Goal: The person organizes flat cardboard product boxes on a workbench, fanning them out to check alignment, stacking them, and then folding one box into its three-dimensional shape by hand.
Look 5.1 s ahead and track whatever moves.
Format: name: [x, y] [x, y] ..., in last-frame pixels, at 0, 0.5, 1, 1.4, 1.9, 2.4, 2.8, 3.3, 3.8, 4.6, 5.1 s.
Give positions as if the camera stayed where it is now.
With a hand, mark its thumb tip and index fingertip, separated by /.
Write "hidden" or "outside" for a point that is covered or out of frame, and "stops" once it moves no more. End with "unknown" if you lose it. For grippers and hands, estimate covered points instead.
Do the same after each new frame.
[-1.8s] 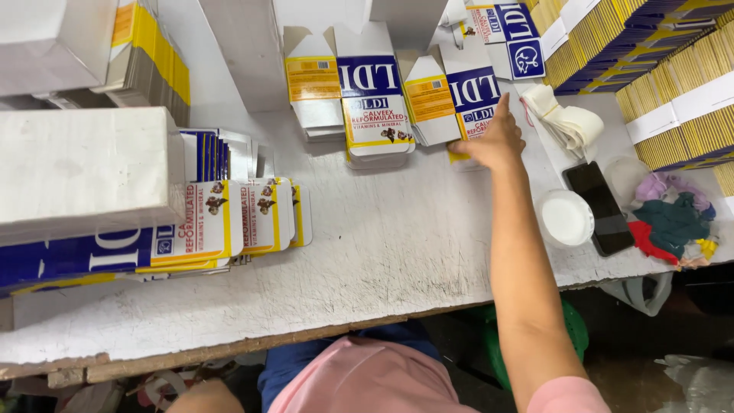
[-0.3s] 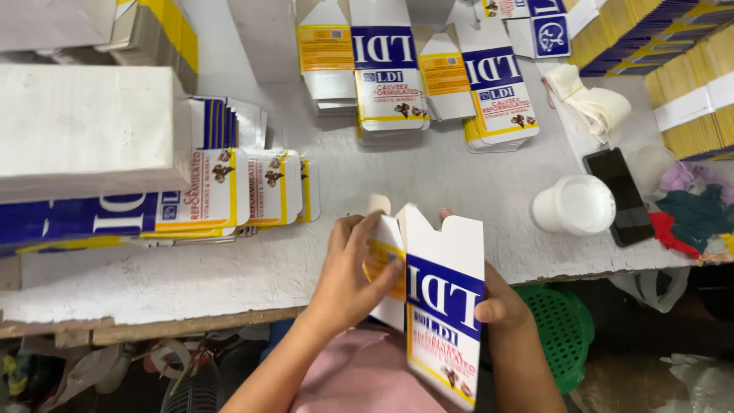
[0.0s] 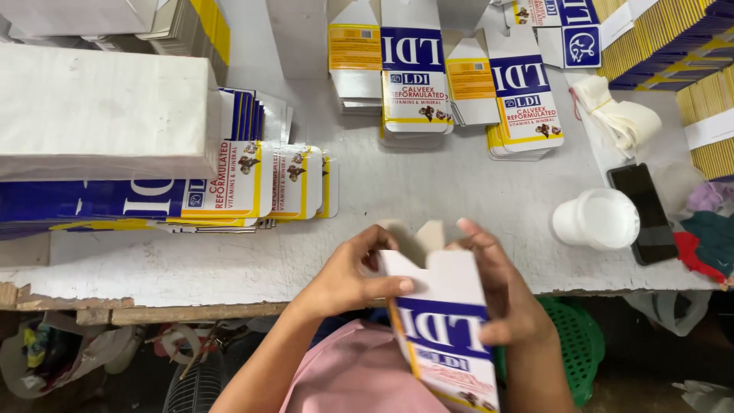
blue, white and yellow LDI carton: [439, 319] [410, 273] [413, 271] [424, 254] [426, 256] [425, 261] [426, 260] [420, 258] [437, 264] [417, 270] [410, 265]
left hand: [404, 274]/[393, 246] [380, 244]/[381, 220] [389, 249]/[383, 208] [428, 257]/[406, 212] [436, 265]/[405, 212] [435, 265]/[405, 212] [434, 264]/[405, 214] [434, 266]/[399, 214] [417, 231]/[411, 205] [411, 229]/[409, 225] [415, 253]/[438, 230]
right hand: [488, 331]/[461, 224] [459, 240]/[519, 203] [464, 246]/[483, 205] [562, 233]/[604, 199] [580, 244]/[607, 228] [606, 250]/[622, 234] [490, 229]/[484, 207] [432, 233]/[416, 209] [492, 219]/[508, 193] [467, 215]/[474, 183] [464, 187]/[502, 138]

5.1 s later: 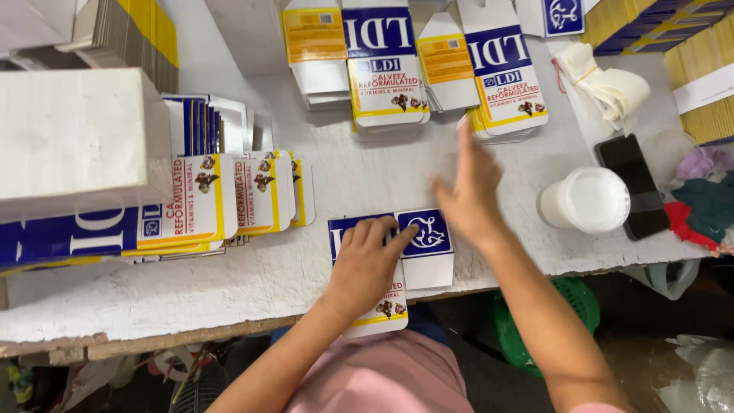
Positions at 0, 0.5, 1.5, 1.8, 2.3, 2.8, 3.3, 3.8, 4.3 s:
blue, white and yellow LDI carton: [388, 262] [391, 253] [337, 288] stops
blue, white and yellow LDI carton: [482, 64] [481, 58] [452, 269] [410, 269] [391, 259] [394, 257] [399, 253] [402, 253] [404, 258]
left hand: [391, 250]/[412, 224] [403, 248]/[414, 218] [406, 240]/[383, 192] [372, 237]/[364, 201] [377, 244]/[356, 202] [403, 262]/[352, 214] [407, 262]/[359, 216] [408, 260]/[359, 217] [403, 258]/[363, 226]
right hand: [439, 170]/[475, 114] [485, 109]/[575, 51] [496, 254]/[481, 178] [428, 242]/[468, 161] [436, 202]/[465, 164] [425, 214]/[460, 158] [481, 167]/[488, 137] [461, 207]/[438, 192] [438, 221]/[453, 181]

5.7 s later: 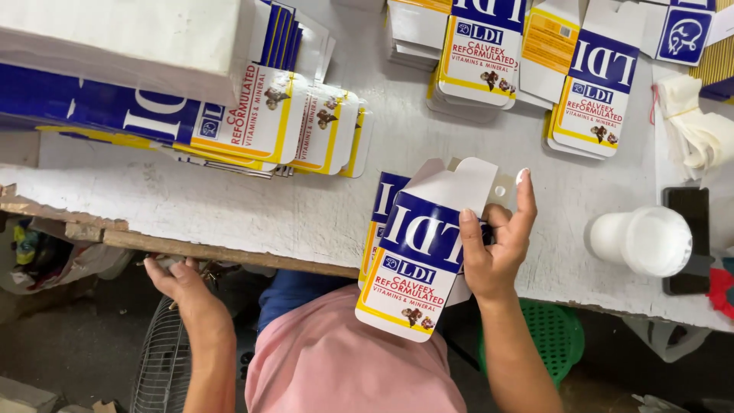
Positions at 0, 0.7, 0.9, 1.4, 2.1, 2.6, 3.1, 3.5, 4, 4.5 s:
blue, white and yellow LDI carton: [427, 247] [420, 258] [433, 261] [465, 243] [448, 223] [449, 157] stops
blue, white and yellow LDI carton: [579, 71] [579, 71] [579, 71] [579, 71] [579, 71] [484, 167] [476, 242] [417, 226] [464, 229] [474, 228]
left hand: [171, 271]/[142, 264] [334, 241]/[331, 212] [419, 237]/[425, 209] [425, 210]/[433, 198] [425, 233]/[455, 200] [415, 196]/[426, 172] [448, 221]/[437, 165] [390, 191]/[396, 175] [443, 245]/[409, 170] [440, 244]/[409, 172]
right hand: [467, 215]/[523, 178] [467, 213]/[524, 173] [475, 216]/[533, 177] [509, 206]/[541, 179] [518, 137]/[605, 95] [485, 235]/[593, 174] [515, 251]/[543, 158] [455, 217]/[504, 172] [535, 231]/[607, 200] [600, 259]/[636, 250]

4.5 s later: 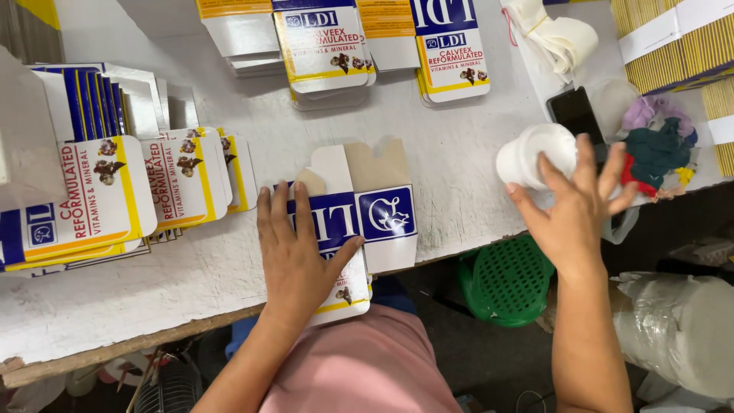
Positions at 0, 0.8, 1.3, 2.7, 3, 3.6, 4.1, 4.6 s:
blue, white and yellow LDI carton: [350, 232] [331, 233] [308, 242] [286, 261] [246, 295] [246, 295] [246, 295] hidden
blue, white and yellow LDI carton: [430, 29] [430, 29] [430, 29] [433, 20] [347, 169] [369, 223] [322, 246] [332, 237]
left hand: [359, 241]/[296, 187] [359, 241]/[303, 192] [363, 239]/[300, 194] [360, 232]/[344, 187] [313, 205]/[330, 183] [340, 221]/[309, 166] [307, 232]/[296, 181] [343, 241]/[285, 189]
right hand: [512, 191]/[540, 169] [413, 185]/[404, 169] [347, 211]/[329, 183] [444, 79]/[531, 25] [390, 235]/[444, 145] [419, 231]/[411, 129] [374, 236]/[384, 168] [385, 197]/[418, 137]

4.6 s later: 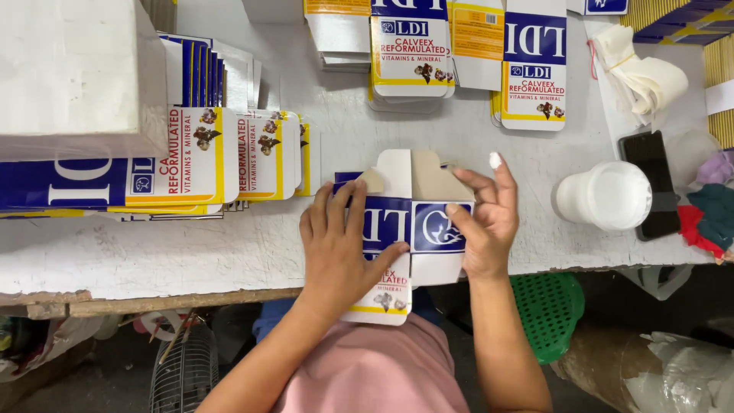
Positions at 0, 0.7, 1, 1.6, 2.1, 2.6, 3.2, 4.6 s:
blue, white and yellow LDI carton: [399, 235] [400, 234] [400, 246] [388, 237] [394, 237] [367, 281] stops
blue, white and yellow LDI carton: [516, 55] [516, 55] [516, 55] [516, 55] [532, 41] [438, 220] [380, 242] [424, 226]
left hand: [401, 241]/[358, 181] [399, 242]/[356, 189] [389, 228]/[363, 202] [384, 216]/[351, 169] [412, 234]/[425, 196] [387, 204]/[385, 180] [349, 197]/[360, 175] [415, 246]/[371, 180]
right hand: [449, 207]/[492, 154] [378, 220]/[375, 183] [475, 196]/[514, 157] [438, 182]/[466, 145] [512, 93]/[615, 48] [499, 231]/[557, 153] [418, 229]/[467, 170] [597, 230]/[625, 211]

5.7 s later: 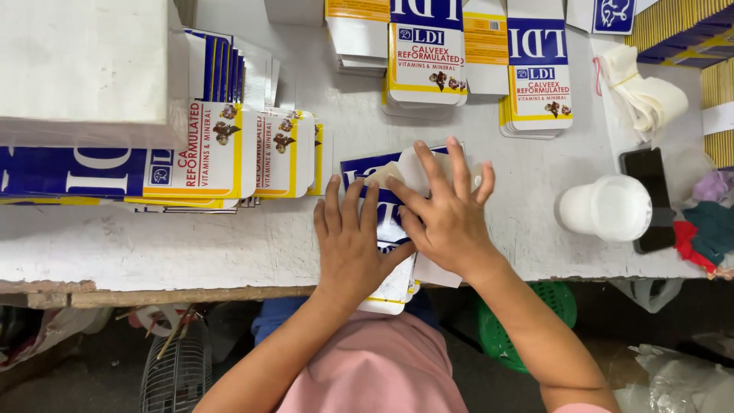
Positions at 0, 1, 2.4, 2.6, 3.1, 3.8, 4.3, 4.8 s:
blue, white and yellow LDI carton: [401, 235] [396, 238] [359, 276] [359, 276] hidden hidden hidden hidden
blue, white and yellow LDI carton: [520, 57] [520, 57] [441, 270] [437, 273] [397, 233] [402, 226] [405, 223] [411, 226]
left hand: [415, 243]/[372, 185] [395, 227]/[424, 198] [430, 245]/[402, 170] [424, 242]/[395, 181] [379, 214]/[384, 189] [411, 236]/[369, 178] [412, 234]/[366, 177] [409, 226]/[373, 188]
right hand: [405, 214]/[391, 185] [451, 167]/[494, 119] [489, 295]/[486, 173] [478, 304]/[477, 173] [451, 204]/[467, 170] [476, 202]/[506, 150] [452, 204]/[448, 171] [468, 201]/[492, 156]

